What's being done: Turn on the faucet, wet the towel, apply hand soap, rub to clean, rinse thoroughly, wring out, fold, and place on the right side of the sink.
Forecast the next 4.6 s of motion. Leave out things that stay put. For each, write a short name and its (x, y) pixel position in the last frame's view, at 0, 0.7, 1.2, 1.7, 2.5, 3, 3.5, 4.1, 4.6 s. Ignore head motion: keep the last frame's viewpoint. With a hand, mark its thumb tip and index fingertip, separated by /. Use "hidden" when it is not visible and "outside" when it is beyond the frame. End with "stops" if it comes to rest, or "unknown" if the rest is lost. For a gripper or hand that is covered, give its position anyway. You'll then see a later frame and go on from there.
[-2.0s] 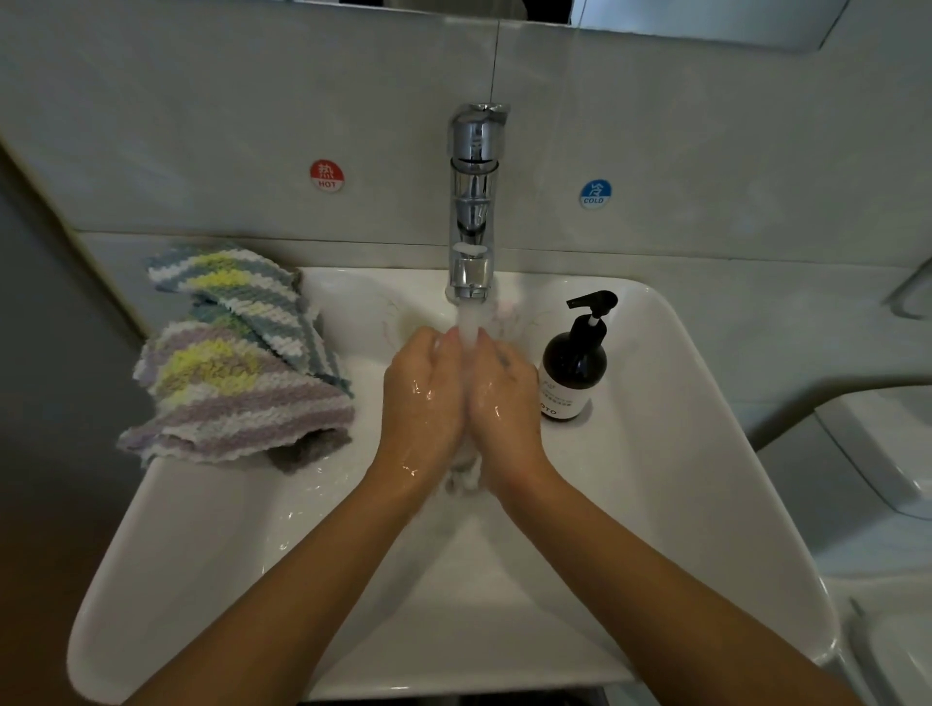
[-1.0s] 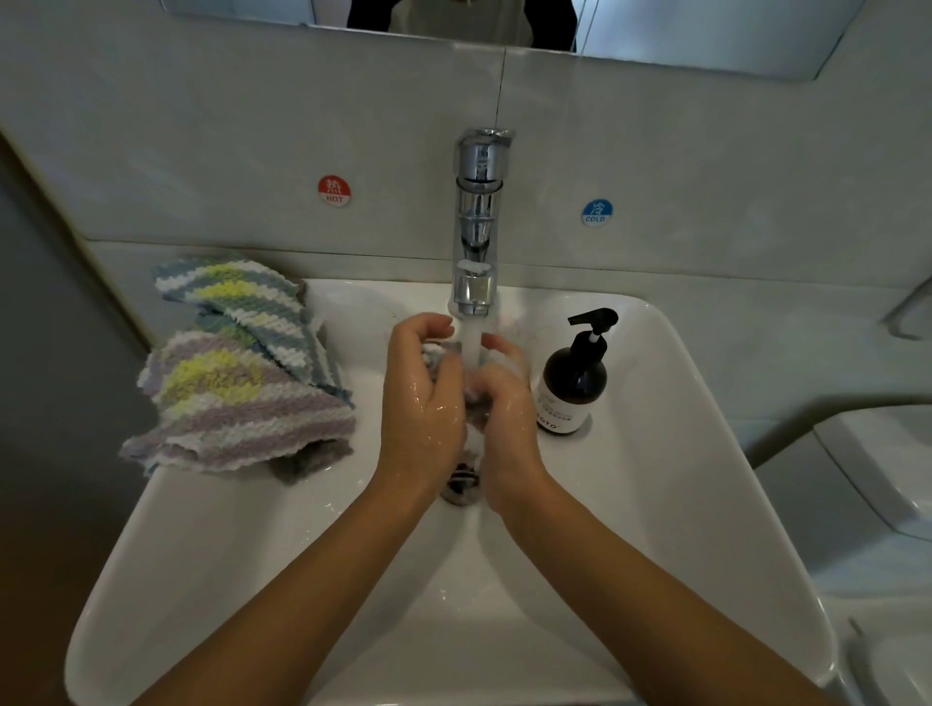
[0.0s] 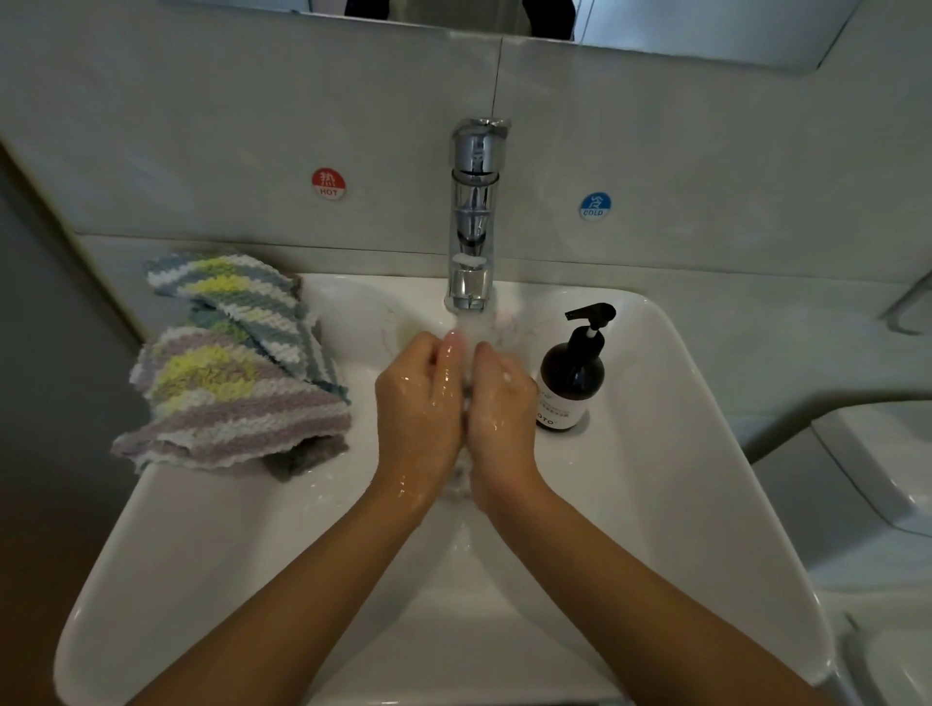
blue-gray and white striped towel: (467, 390) (487, 387) (460, 362) (468, 399) (465, 409) (441, 361) (457, 377) (457, 369) (474, 417)
left hand: (450, 330)/(465, 369) (455, 338)/(456, 353) (444, 333)/(456, 346) (445, 338)/(471, 378) (449, 338)/(460, 373) (461, 333)/(447, 340) (454, 342)/(452, 331) (473, 351)/(450, 337) (470, 349)/(489, 387)
right hand: (476, 342)/(458, 371) (503, 326)/(492, 339) (453, 330)/(455, 319) (464, 343)/(455, 374) (451, 336)/(428, 371) (471, 332)/(444, 359) (458, 322)/(452, 328) (471, 342)/(457, 341) (471, 357)/(448, 377)

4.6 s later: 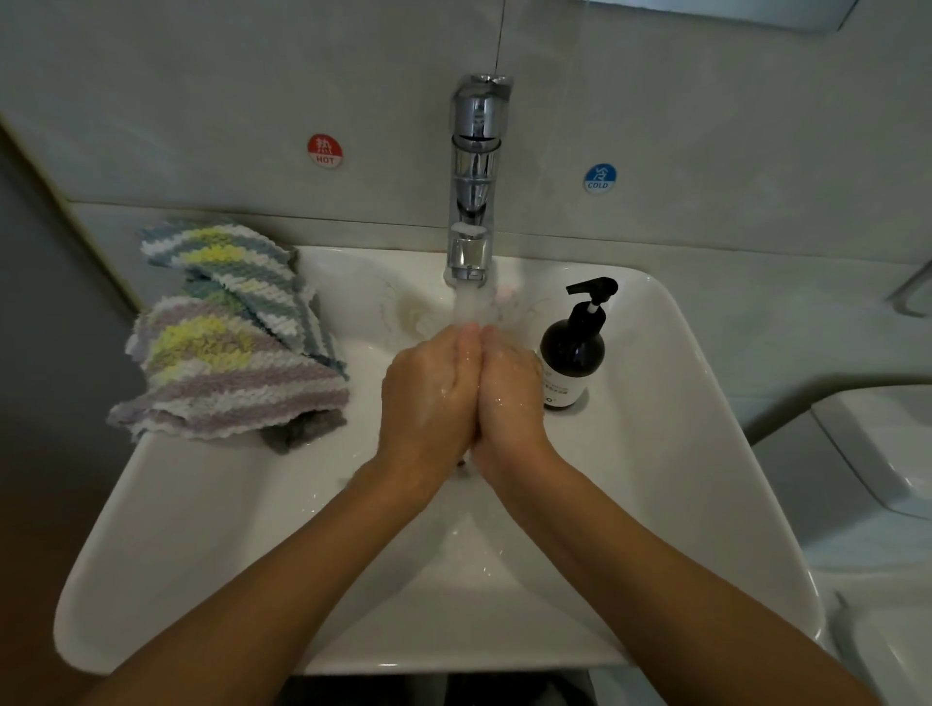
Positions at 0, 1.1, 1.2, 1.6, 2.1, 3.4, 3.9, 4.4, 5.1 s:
blue-gray and white striped towel: (473, 390) (449, 371) (453, 374) (461, 351) (475, 384) (479, 386) (481, 392) (463, 350) (521, 312)
left hand: (469, 321)/(489, 360) (424, 290)/(416, 346) (425, 291)/(415, 351) (420, 292)/(438, 322) (461, 321)/(493, 366) (477, 325)/(500, 360) (471, 335)/(497, 383) (497, 305)/(451, 290) (496, 217)/(496, 195)
right hand: (471, 331)/(448, 350) (441, 194)/(471, 130) (437, 209)/(477, 126) (446, 338)/(453, 306) (475, 334)/(463, 371) (491, 322)/(474, 364) (491, 324)/(470, 368) (491, 289)/(487, 333) (497, 122)/(547, 195)

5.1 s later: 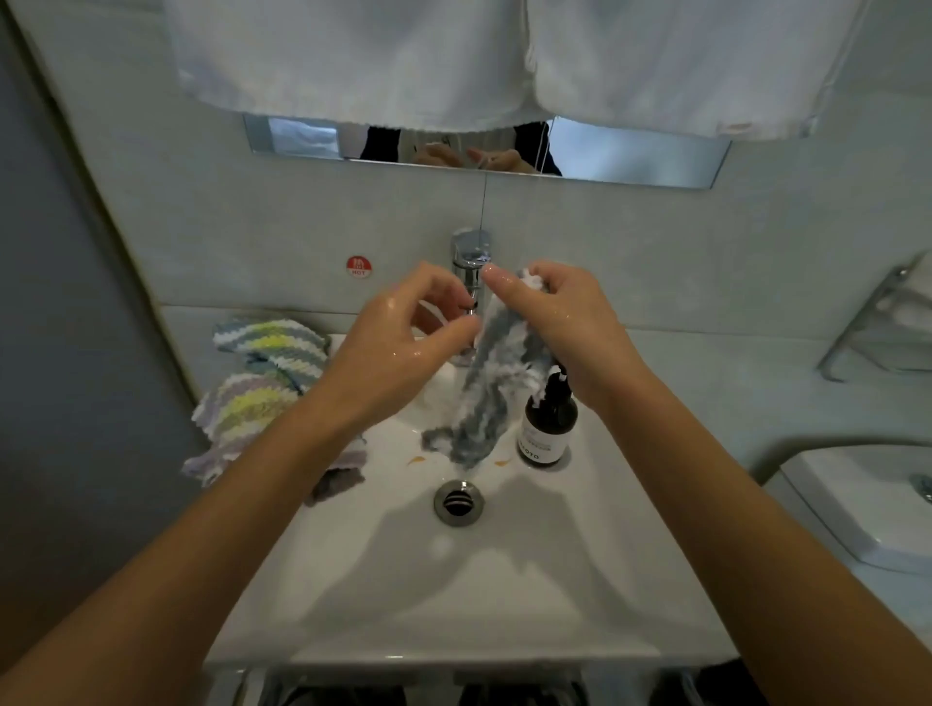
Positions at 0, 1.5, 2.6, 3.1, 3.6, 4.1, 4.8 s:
blue-gray and white striped towel: (498, 376) (484, 321) (423, 318) (414, 316) (436, 371) (451, 376) (475, 358)
left hand: (480, 317)/(479, 305) (376, 246)/(375, 257) (484, 154)/(480, 170) (319, 179)/(314, 199) (393, 240)/(394, 259) (476, 283)/(491, 251) (438, 296)/(446, 297)
right hand: (478, 264)/(510, 304) (531, 264)/(547, 267) (460, 350)/(451, 335) (562, 285)/(553, 310) (508, 268)/(487, 275) (472, 239)/(461, 258) (529, 250)/(511, 259)

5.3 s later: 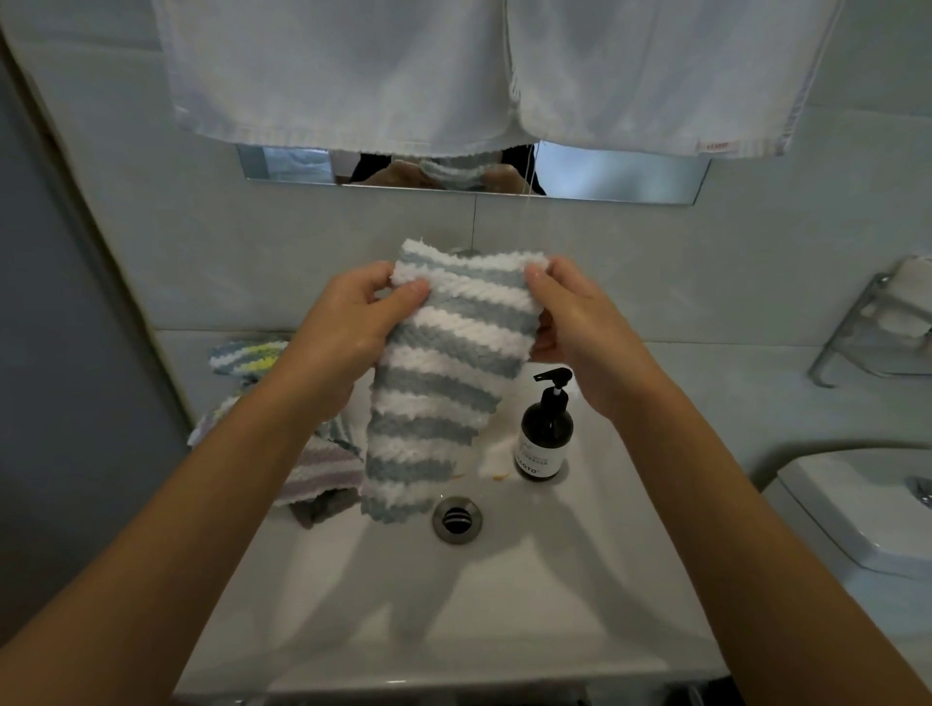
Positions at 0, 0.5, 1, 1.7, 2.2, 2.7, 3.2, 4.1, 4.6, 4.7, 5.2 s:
blue-gray and white striped towel: (444, 371) (437, 347) (448, 374) (469, 374) (507, 374) (622, 412) (688, 412) (691, 474) (665, 451) (659, 440) (639, 405)
left hand: (428, 277)/(442, 283) (415, 307)/(435, 242) (418, 281)/(429, 275) (431, 333)/(429, 296) (455, 301)/(447, 288) (583, 396)/(612, 336) (651, 396)/(637, 359) (685, 469)/(669, 430) (671, 471)/(641, 423) (662, 454)/(635, 409) (648, 410)/(615, 379)
right hand: (524, 264)/(508, 277) (479, 337)/(504, 231) (501, 312)/(502, 227) (503, 340)/(499, 314) (550, 315)/(548, 324) (643, 362)/(648, 349) (694, 350)/(699, 365) (681, 441)/(679, 449) (659, 460)/(658, 430) (651, 445)/(652, 418) (638, 409)/(634, 393)

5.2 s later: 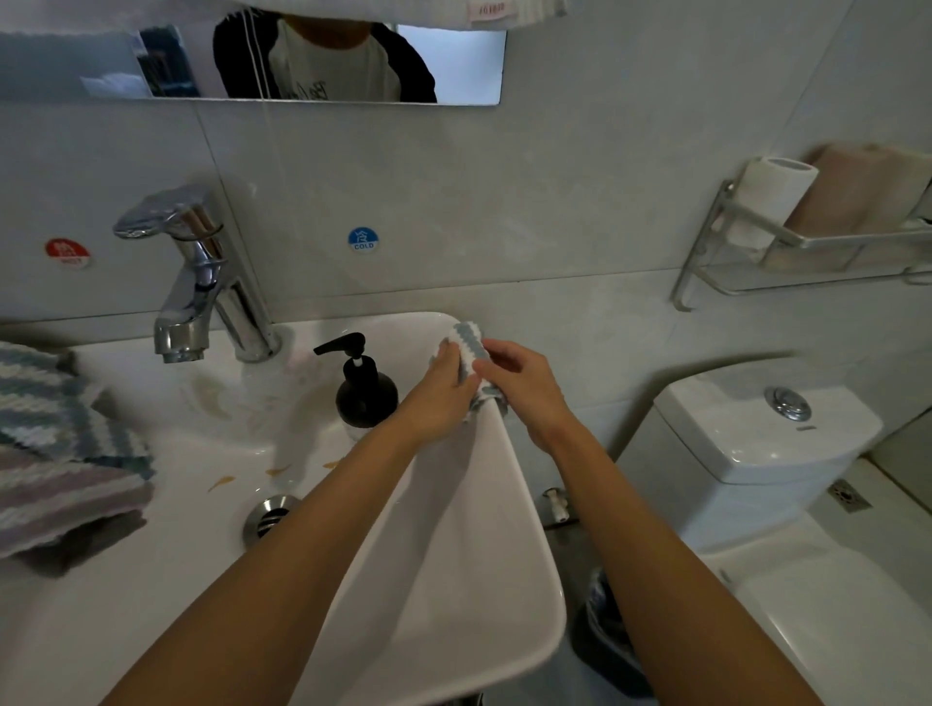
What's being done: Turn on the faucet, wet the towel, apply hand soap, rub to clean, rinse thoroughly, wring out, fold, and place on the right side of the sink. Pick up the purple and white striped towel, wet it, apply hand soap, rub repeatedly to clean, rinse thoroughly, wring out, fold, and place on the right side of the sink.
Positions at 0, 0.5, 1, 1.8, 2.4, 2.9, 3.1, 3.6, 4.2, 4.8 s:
blue-gray and white striped towel: (470, 361) (432, 362) (377, 378) stops
purple and white striped towel: (51, 495) (51, 495) (51, 495) outside (216, 447) (220, 464) (220, 465) (231, 460) (247, 469) (241, 477)
left hand: (483, 366)/(454, 332) (452, 404)/(459, 358) (19, 435)/(20, 400) outside (204, 417)/(182, 384) (186, 409)/(193, 393) (186, 406)/(187, 391) (194, 395)/(196, 382) (206, 402)/(208, 393) (208, 409)/(214, 401)
right hand: (477, 365)/(478, 345) (421, 378)/(416, 352) (122, 474)/(126, 444) (152, 476)/(157, 448) (203, 414)/(211, 395) (203, 398)/(229, 381) (178, 307)/(206, 268) (110, 223)/(144, 195) (108, 192)/(134, 179) (119, 190)/(143, 175)

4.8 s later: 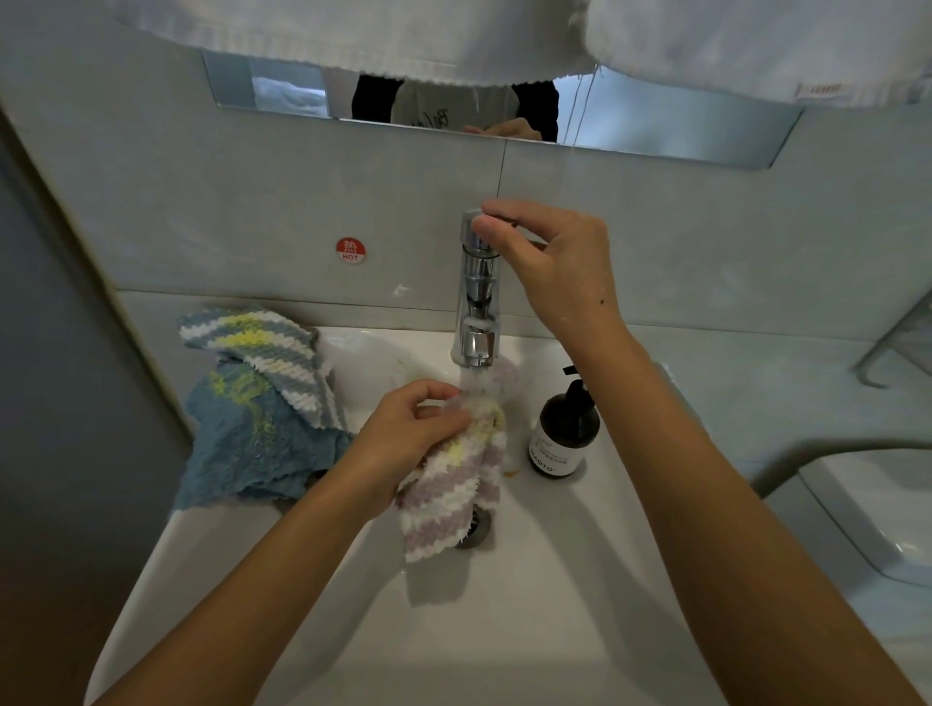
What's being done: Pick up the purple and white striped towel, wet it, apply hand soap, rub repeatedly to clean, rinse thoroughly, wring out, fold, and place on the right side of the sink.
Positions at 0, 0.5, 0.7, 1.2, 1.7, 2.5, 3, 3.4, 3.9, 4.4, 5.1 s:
purple and white striped towel: (453, 472) (485, 475) (521, 445) (547, 443) (557, 439) (555, 446) (545, 449) (512, 475) (433, 464) (429, 466) (442, 453)
dark soap bottle with black pump: (564, 426) (564, 426) (564, 426) (592, 417) (591, 412) (590, 418) (588, 420) (577, 422) stops
left hand: (472, 408)/(472, 402) (501, 409)/(493, 394) (526, 385)/(516, 367) (548, 383)/(539, 365) (547, 382)/(537, 364) (550, 390)/(534, 370) (543, 391)/(535, 371) (517, 415)/(518, 388) (445, 418)/(463, 379) (420, 415)/(418, 413) (437, 391)/(398, 420)
right hand: (479, 215)/(483, 202) (555, 288)/(552, 261) (602, 330)/(589, 331) (584, 354)/(556, 371) (581, 357)/(549, 370) (585, 367)/(558, 390) (577, 360)/(550, 390) (602, 343)/(563, 352) (484, 375)/(465, 398) (475, 414)/(485, 440) (462, 416)/(454, 434)

